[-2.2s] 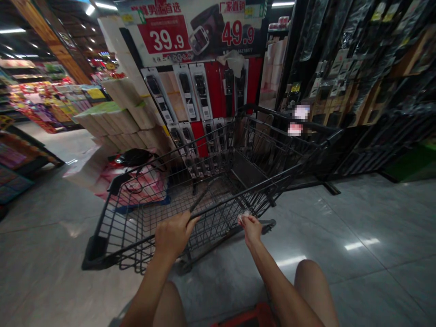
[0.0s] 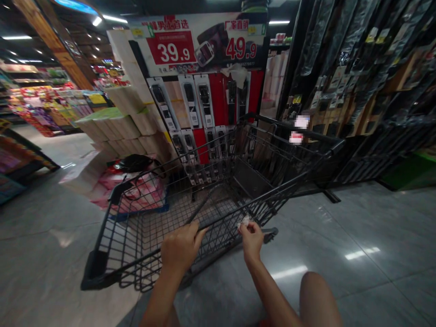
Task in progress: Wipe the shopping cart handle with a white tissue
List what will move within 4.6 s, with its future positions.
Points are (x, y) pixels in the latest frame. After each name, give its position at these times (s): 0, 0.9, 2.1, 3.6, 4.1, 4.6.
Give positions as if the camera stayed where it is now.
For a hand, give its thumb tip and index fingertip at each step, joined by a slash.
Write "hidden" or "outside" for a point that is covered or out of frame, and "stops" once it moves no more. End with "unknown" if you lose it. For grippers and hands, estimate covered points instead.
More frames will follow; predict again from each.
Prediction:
white tissue: (245, 222) (246, 227) (244, 221) (260, 208) (273, 188) (227, 206)
right hand: (241, 222)/(244, 225) (244, 226)/(248, 228) (241, 221)/(242, 219) (256, 205)/(259, 207) (273, 195)/(270, 186) (235, 222)/(225, 208)

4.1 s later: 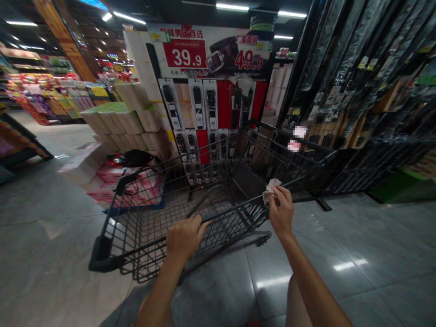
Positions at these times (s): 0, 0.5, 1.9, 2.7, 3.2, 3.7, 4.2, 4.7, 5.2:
white tissue: (271, 189) (229, 202) (255, 205) (248, 211) (251, 201) (250, 206) (241, 215) (239, 222) (236, 224)
left hand: (207, 221)/(199, 228) (207, 221)/(199, 227) (207, 220)/(197, 227) (213, 216)/(205, 221) stops
right hand: (270, 195)/(268, 187) (235, 217)/(226, 204) (250, 207)/(251, 208) (246, 209)/(247, 210) (250, 201)/(251, 201) (246, 206)/(247, 206) (241, 214)/(242, 215) (236, 220)/(237, 222) (234, 220)/(237, 223)

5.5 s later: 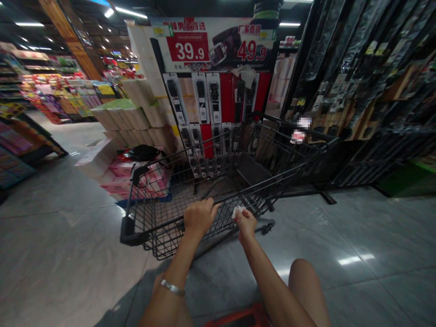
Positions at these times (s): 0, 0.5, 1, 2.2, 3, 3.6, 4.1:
white tissue: (238, 212) (238, 203) (249, 194) (231, 216) (233, 207) (242, 201) (240, 204)
right hand: (236, 209)/(238, 210) (237, 202)/(241, 204) (243, 195)/(244, 195) (229, 214)/(230, 215) (231, 204)/(233, 206) (238, 201)/(239, 202) (236, 207)/(238, 208)

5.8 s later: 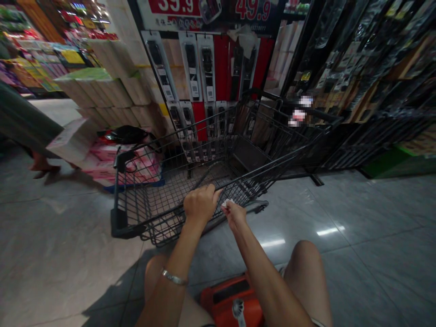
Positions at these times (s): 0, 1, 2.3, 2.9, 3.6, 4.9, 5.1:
white tissue: (227, 204) (234, 189) (220, 201) (223, 206) (233, 194) (211, 205) (216, 211)
left hand: (220, 190)/(211, 194) (215, 196)/(210, 195) (215, 195)/(209, 196) (217, 199)/(211, 198) (188, 210)/(181, 211) (187, 206)/(185, 201) (188, 204)/(185, 198)
right hand: (226, 198)/(230, 203) (232, 189)/(234, 191) (219, 204)/(218, 206) (221, 209)/(223, 213) (233, 195)/(233, 195) (209, 212)/(205, 211) (216, 213)/(215, 213)

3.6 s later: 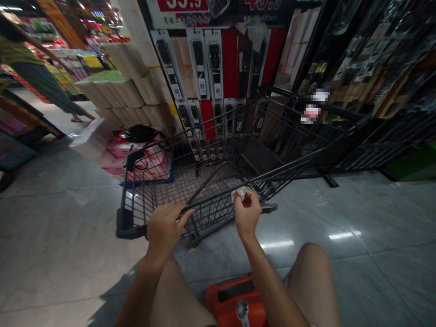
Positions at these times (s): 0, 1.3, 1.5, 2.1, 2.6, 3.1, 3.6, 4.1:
white tissue: (239, 193) (216, 205) (221, 210) (227, 198) (230, 191) (223, 197) (219, 207) (228, 208)
left hand: (193, 209)/(187, 209) (192, 204)/(190, 199) (193, 202)/(191, 196) (198, 199)/(194, 193) (200, 199)/(196, 194) stops
right hand: (239, 195)/(239, 195) (215, 211)/(211, 210) (221, 213)/(220, 213) (225, 195)/(229, 198) (227, 192)/(232, 193) (219, 202)/(219, 198) (218, 211)/(217, 207) (226, 211)/(228, 210)

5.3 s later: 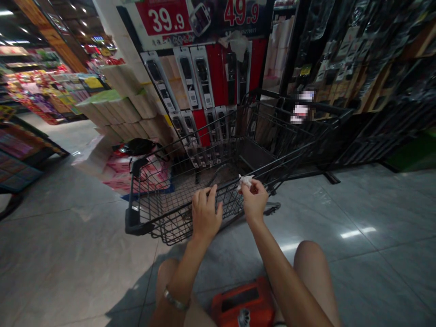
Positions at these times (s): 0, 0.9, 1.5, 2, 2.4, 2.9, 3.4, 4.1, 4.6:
white tissue: (245, 182) (231, 202) (242, 202) (236, 206) (232, 212) (235, 204) (237, 197) (233, 201) (234, 204)
left hand: (219, 202)/(216, 185) (222, 193)/(216, 187) (223, 193)/(217, 186) (223, 194)/(217, 186) (222, 194)/(217, 186) (221, 195)/(218, 185) (221, 197)/(217, 185) (222, 192)/(215, 189) (223, 192)/(216, 189)
right hand: (242, 184)/(244, 183) (230, 207)/(226, 205) (241, 200)/(244, 201) (235, 204)/(236, 204) (230, 210)/(232, 208) (233, 201)/(238, 203) (234, 198)/(236, 198) (232, 204)/(232, 204) (231, 206)/(234, 207)

